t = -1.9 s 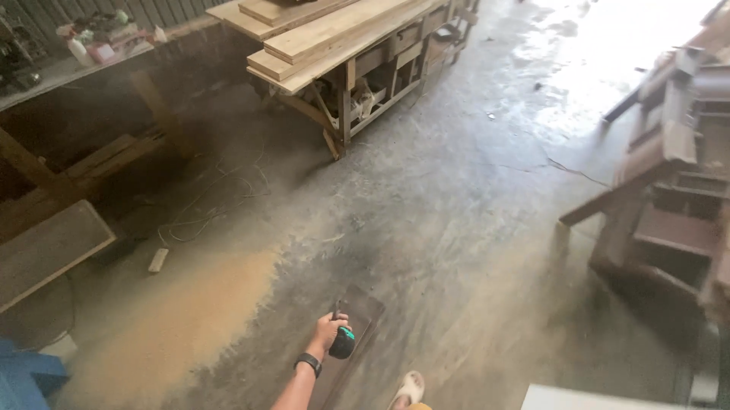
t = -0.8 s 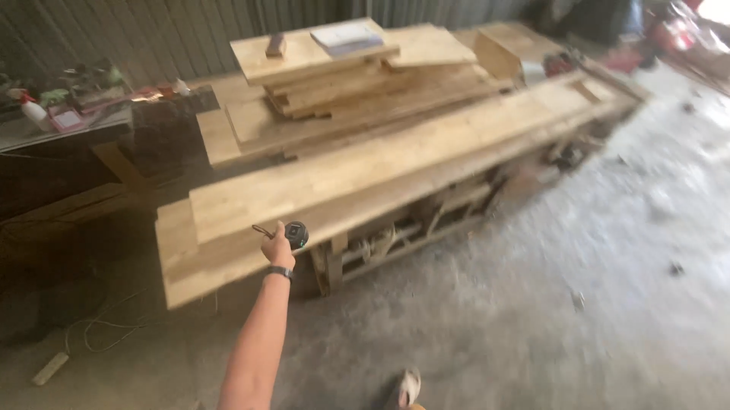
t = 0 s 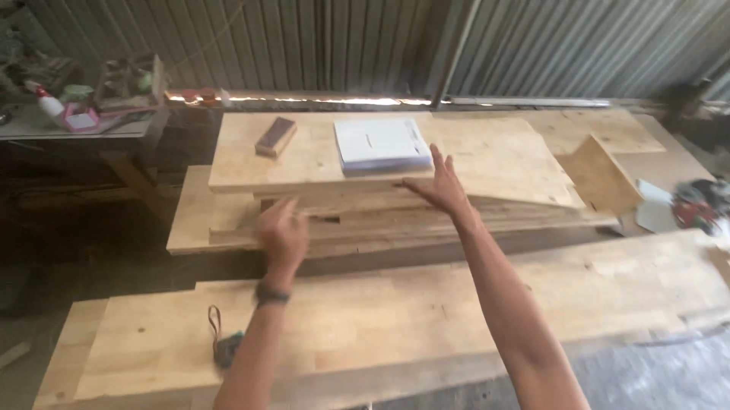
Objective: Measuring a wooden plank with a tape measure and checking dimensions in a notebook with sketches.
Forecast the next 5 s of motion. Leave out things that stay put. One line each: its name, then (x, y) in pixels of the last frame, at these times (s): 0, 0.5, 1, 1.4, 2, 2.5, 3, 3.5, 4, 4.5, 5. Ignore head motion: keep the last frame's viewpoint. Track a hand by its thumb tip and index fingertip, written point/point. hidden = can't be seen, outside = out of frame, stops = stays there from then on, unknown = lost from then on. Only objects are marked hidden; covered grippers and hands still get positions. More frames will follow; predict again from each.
notebook with cartoon cover: (382, 145) (372, 168) (399, 286) (392, 310) (394, 305) (365, 303) (360, 300) (373, 301) (382, 302) stops
left hand: (303, 211)/(296, 198) (345, 178)/(336, 166) (384, 282)/(371, 261) (403, 355)/(374, 302) (362, 349)/(364, 314) (336, 325)/(359, 358) (368, 339)/(351, 300) (344, 331)/(321, 305) (334, 323)/(333, 309) (328, 331)/(331, 315) (326, 315)/(323, 332)
right hand: (399, 182)/(431, 142) (401, 201)/(400, 167) (423, 316)/(421, 326) (420, 331)/(411, 334) (399, 333)/(404, 343) (400, 327)/(408, 341) (398, 324)/(404, 342) (428, 321)/(437, 325) (407, 336)/(449, 324) (401, 332)/(432, 314) (371, 361)/(353, 330)

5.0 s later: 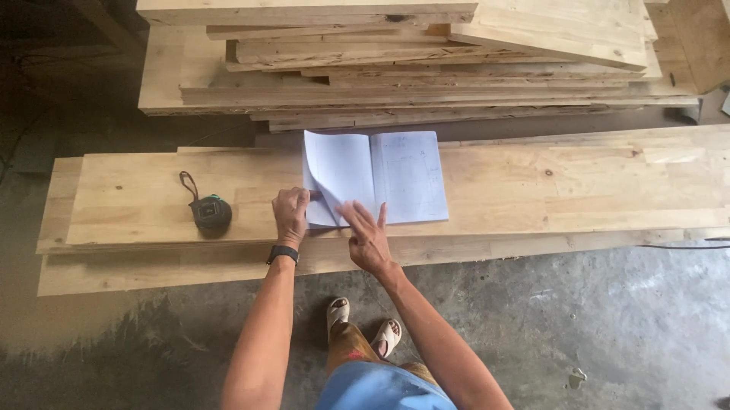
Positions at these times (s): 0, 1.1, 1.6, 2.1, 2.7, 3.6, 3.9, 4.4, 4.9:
left hand: (308, 188)/(308, 206) (315, 196)/(304, 208) (321, 196)/(303, 207) (305, 186)/(300, 196) (308, 187)/(302, 178) (314, 193)/(300, 190) (306, 189)/(298, 190) stops
right hand: (356, 237)/(337, 205) (387, 215)/(444, 209) (389, 215)/(435, 207) (379, 213)/(436, 211) (348, 215)/(350, 199) (393, 214)/(398, 185) (386, 206)/(394, 179) (374, 201)/(381, 173) (373, 201)/(382, 171)

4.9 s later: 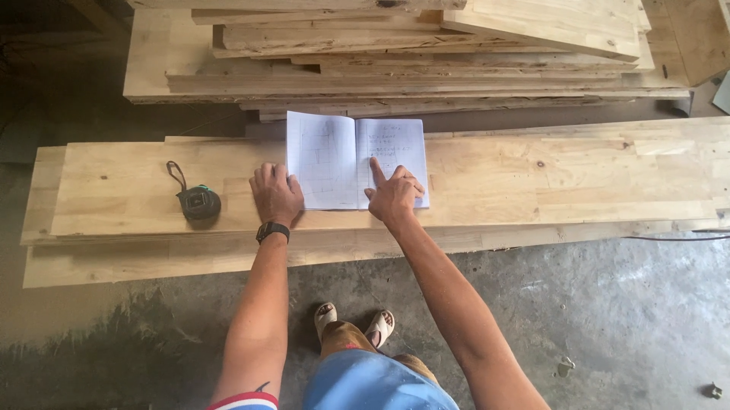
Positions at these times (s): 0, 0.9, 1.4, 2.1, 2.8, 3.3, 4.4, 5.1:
right hand: (366, 191)/(375, 162) (366, 191)/(377, 165) (368, 192)/(381, 168) (367, 191)/(387, 167) (366, 191)/(379, 159) (368, 191)/(374, 150) (365, 193)/(378, 150) (365, 192)/(396, 144)

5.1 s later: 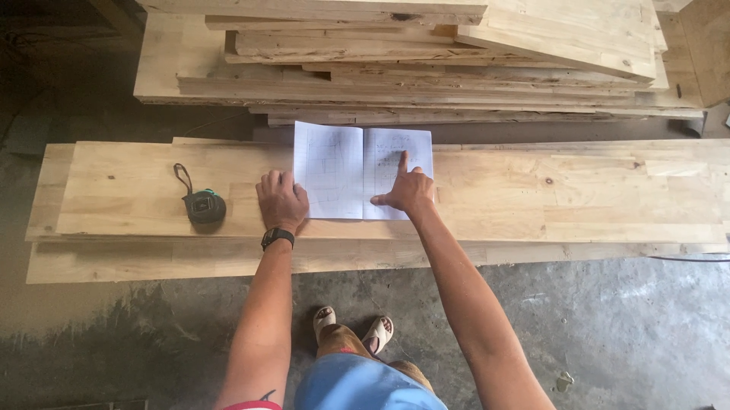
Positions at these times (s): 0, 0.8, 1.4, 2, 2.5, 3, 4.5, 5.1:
right hand: (369, 202)/(402, 155) (371, 200)/(408, 155) (371, 201)/(410, 155) (371, 200)/(410, 155) (370, 201)/(410, 156) (370, 201)/(411, 155) (374, 198)/(416, 155) (380, 190)/(431, 165)

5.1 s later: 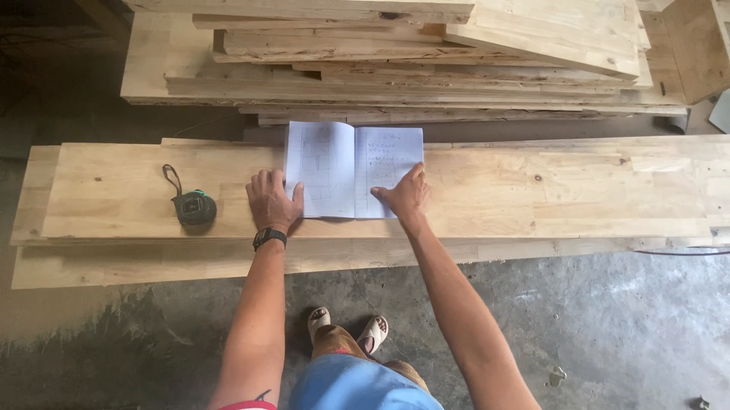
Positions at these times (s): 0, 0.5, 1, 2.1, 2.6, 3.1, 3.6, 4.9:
right hand: (372, 189)/(422, 163) (374, 191)/(417, 179) (374, 191)/(418, 178) (374, 213)/(424, 200) (374, 214)/(422, 202) (377, 211)/(421, 200) (376, 206)/(423, 195) (379, 205)/(424, 193)

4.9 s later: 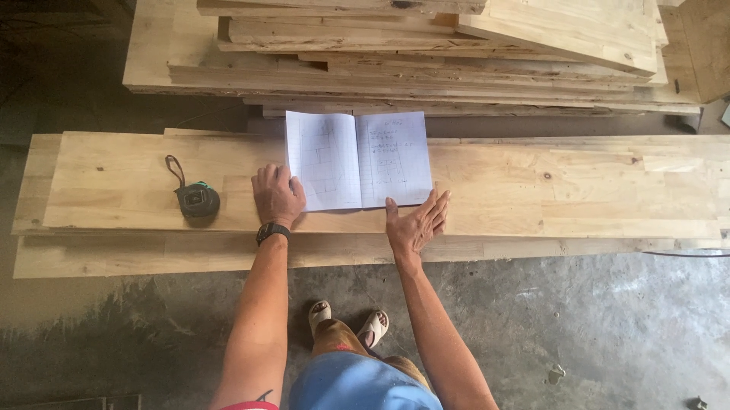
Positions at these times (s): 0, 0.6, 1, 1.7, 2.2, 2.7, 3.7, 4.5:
left hand: (294, 180)/(288, 184) (293, 179)/(287, 182) (294, 182)/(287, 167) (371, 206)/(382, 173) (383, 210)/(377, 174) (381, 209)/(377, 177) (382, 211)/(377, 174) (383, 209)/(379, 169)
right hand: (385, 200)/(432, 190) (380, 200)/(433, 190) (397, 196)/(433, 189) (508, 185)/(534, 187) stops

